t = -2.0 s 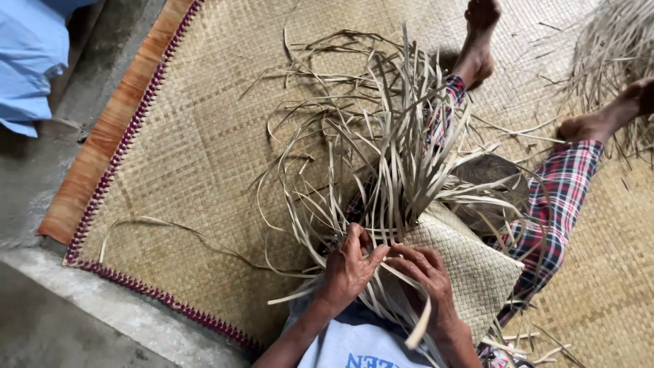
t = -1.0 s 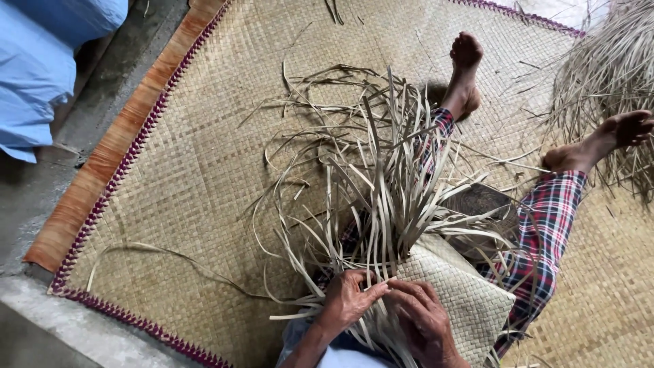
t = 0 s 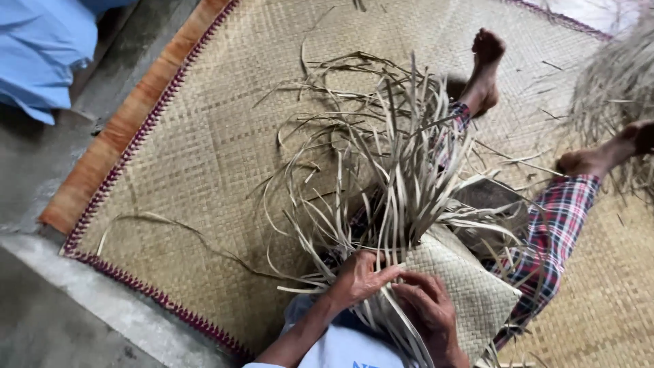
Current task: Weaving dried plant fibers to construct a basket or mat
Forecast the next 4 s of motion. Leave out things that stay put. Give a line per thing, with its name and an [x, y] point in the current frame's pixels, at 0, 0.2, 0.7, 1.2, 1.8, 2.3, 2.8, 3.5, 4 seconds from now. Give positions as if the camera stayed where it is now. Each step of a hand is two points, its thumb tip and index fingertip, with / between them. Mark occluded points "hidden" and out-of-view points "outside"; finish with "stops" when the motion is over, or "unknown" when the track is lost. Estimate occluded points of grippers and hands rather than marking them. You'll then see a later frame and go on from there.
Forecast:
partly woven basket with loose fiber strips: [460, 288] [463, 294] [467, 294] [468, 288] [470, 285] [462, 284] [468, 280] [463, 275] [461, 276]
left hand: [373, 258]/[386, 267] [398, 273]/[390, 270] [404, 275]/[395, 277] [402, 270]/[383, 270] [404, 265]/[389, 268] [407, 271]/[404, 277] [399, 275]/[389, 277] [391, 272]/[387, 274] [379, 270]/[378, 272]
right hand: [392, 303]/[390, 289] [397, 308]/[395, 294] [401, 307]/[398, 293] [401, 300]/[400, 286] [405, 294]/[404, 280] [429, 300]/[430, 281] [426, 294]/[428, 281] [405, 305]/[412, 282] [411, 297]/[419, 275]

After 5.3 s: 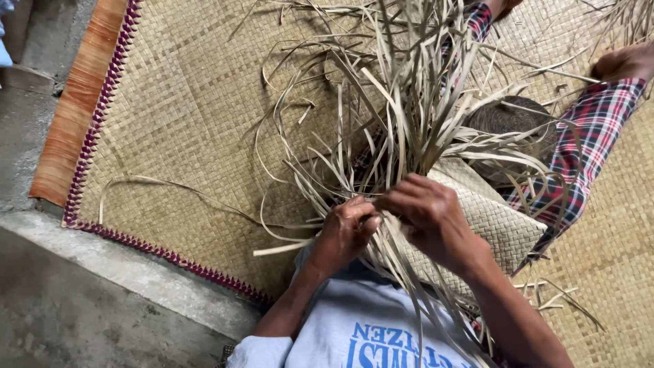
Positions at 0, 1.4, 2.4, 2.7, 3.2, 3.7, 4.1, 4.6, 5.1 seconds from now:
partly woven basket with loose fiber strips: [472, 220] [469, 219] [473, 222] [466, 219] [469, 219] [471, 219] [459, 235] [480, 225] [472, 218]
left hand: [379, 220]/[379, 223] [383, 219]/[380, 221] [387, 216]/[384, 223] [386, 211]/[390, 213] [392, 214]/[389, 219] [392, 214]/[393, 217] [391, 215]/[391, 215] [395, 223]/[404, 214] [396, 218]/[387, 230]
right hand: [381, 206]/[382, 218] [385, 202]/[380, 211] [383, 193]/[383, 200] [400, 260]/[393, 252] [422, 240]/[421, 234] [413, 234]/[404, 234] [433, 237]/[437, 176] [398, 210]/[399, 204] [422, 217]/[424, 212]

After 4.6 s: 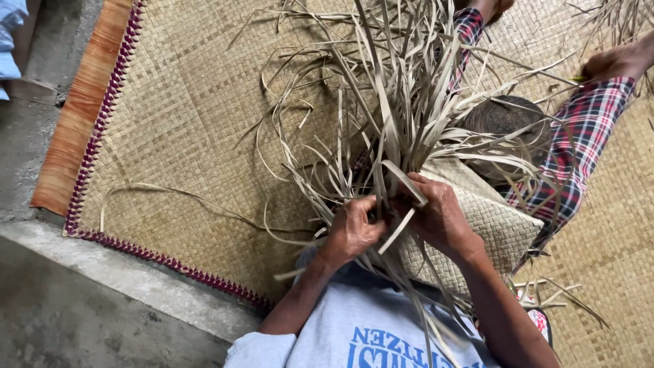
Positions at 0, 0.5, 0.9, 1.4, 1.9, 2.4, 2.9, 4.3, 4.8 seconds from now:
partly woven basket with loose fiber strips: [472, 220] [463, 213] [461, 214] [466, 215] [451, 224] [464, 222] [467, 225] [450, 231] [455, 226]
left hand: [390, 221]/[398, 212] [391, 216]/[382, 228] [398, 215]/[397, 215] [394, 214]/[387, 219] [398, 212]/[398, 206] [396, 206]/[392, 209] [408, 206]/[382, 197] [417, 212]/[404, 198] [413, 211]/[405, 196]
right hand: [392, 207]/[393, 202] [415, 213]/[417, 208] [450, 250]/[458, 230] [409, 231]/[411, 240] [477, 177]/[451, 180] [415, 221]/[409, 224] [615, 357]/[649, 322] [455, 201]/[459, 189] [457, 203]/[473, 192]

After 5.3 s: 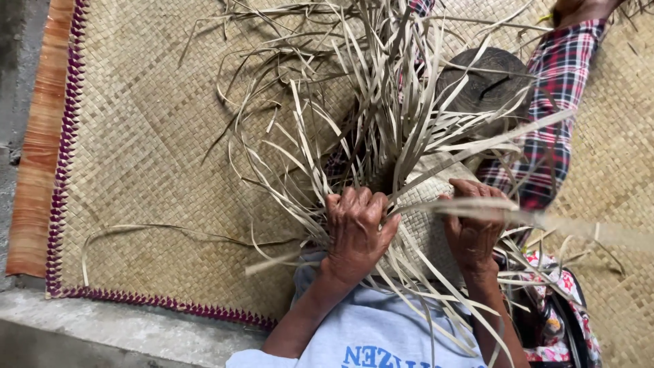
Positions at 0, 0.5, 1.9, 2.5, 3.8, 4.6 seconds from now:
partly woven basket with loose fiber strips: [431, 215] [454, 207] [448, 216] [451, 208] [462, 203] [457, 204]
left hand: [400, 219]/[382, 214] [395, 211]/[389, 214] [396, 207]/[375, 191] [384, 206]/[381, 209] [331, 230]/[343, 192] [119, 242]/[105, 226]
right hand: [436, 197]/[450, 183] [400, 214]/[397, 206] [641, 199]/[624, 201] [435, 216]/[426, 213] [377, 204]/[369, 190] [423, 203]/[421, 184]

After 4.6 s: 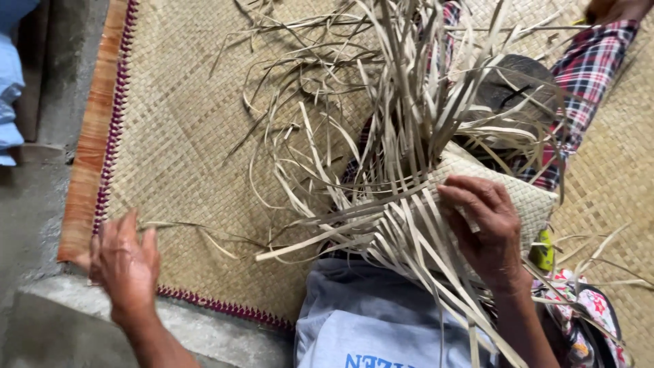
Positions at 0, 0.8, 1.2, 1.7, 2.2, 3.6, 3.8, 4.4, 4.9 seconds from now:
partly woven basket with loose fiber strips: [475, 210] [467, 213] [460, 216] [491, 210] [455, 215] [459, 202] [473, 196] stops
left hand: [156, 232]/[145, 217] [383, 203]/[379, 210] [390, 208]/[382, 226] [426, 198]/[428, 182] [384, 202]/[373, 210] [388, 212]/[383, 217] [390, 212]/[388, 216] [383, 215]/[384, 218] [392, 214]/[389, 218]
right hand: [440, 207]/[437, 188] [504, 202]/[530, 180] [508, 201]/[515, 188] [570, 213]/[576, 203] [513, 209]/[523, 201] [465, 214]/[464, 211] [402, 210]/[393, 197] [401, 201]/[398, 203] [392, 207]/[388, 193]

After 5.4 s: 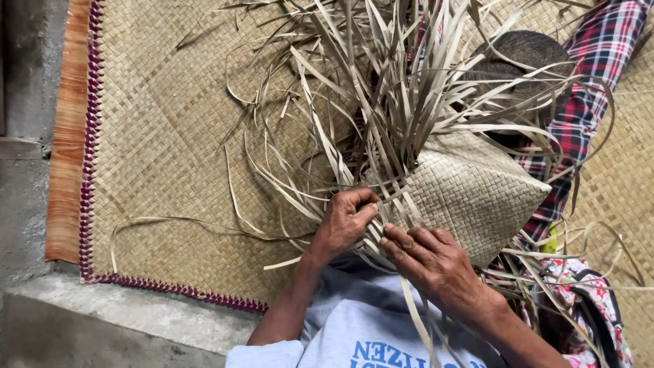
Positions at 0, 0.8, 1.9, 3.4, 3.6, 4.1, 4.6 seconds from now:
left hand: [374, 208]/[379, 212] [381, 202]/[379, 214] [375, 206]/[384, 200] [379, 196]/[380, 199] [383, 198]/[386, 200] [384, 203]/[384, 198] [382, 208]/[384, 207]
right hand: [394, 262]/[384, 239] [399, 227]/[395, 232] [374, 196]/[378, 189] [395, 224]/[395, 236] [384, 191]/[386, 210] [392, 179]/[386, 170] [384, 193]/[380, 187]

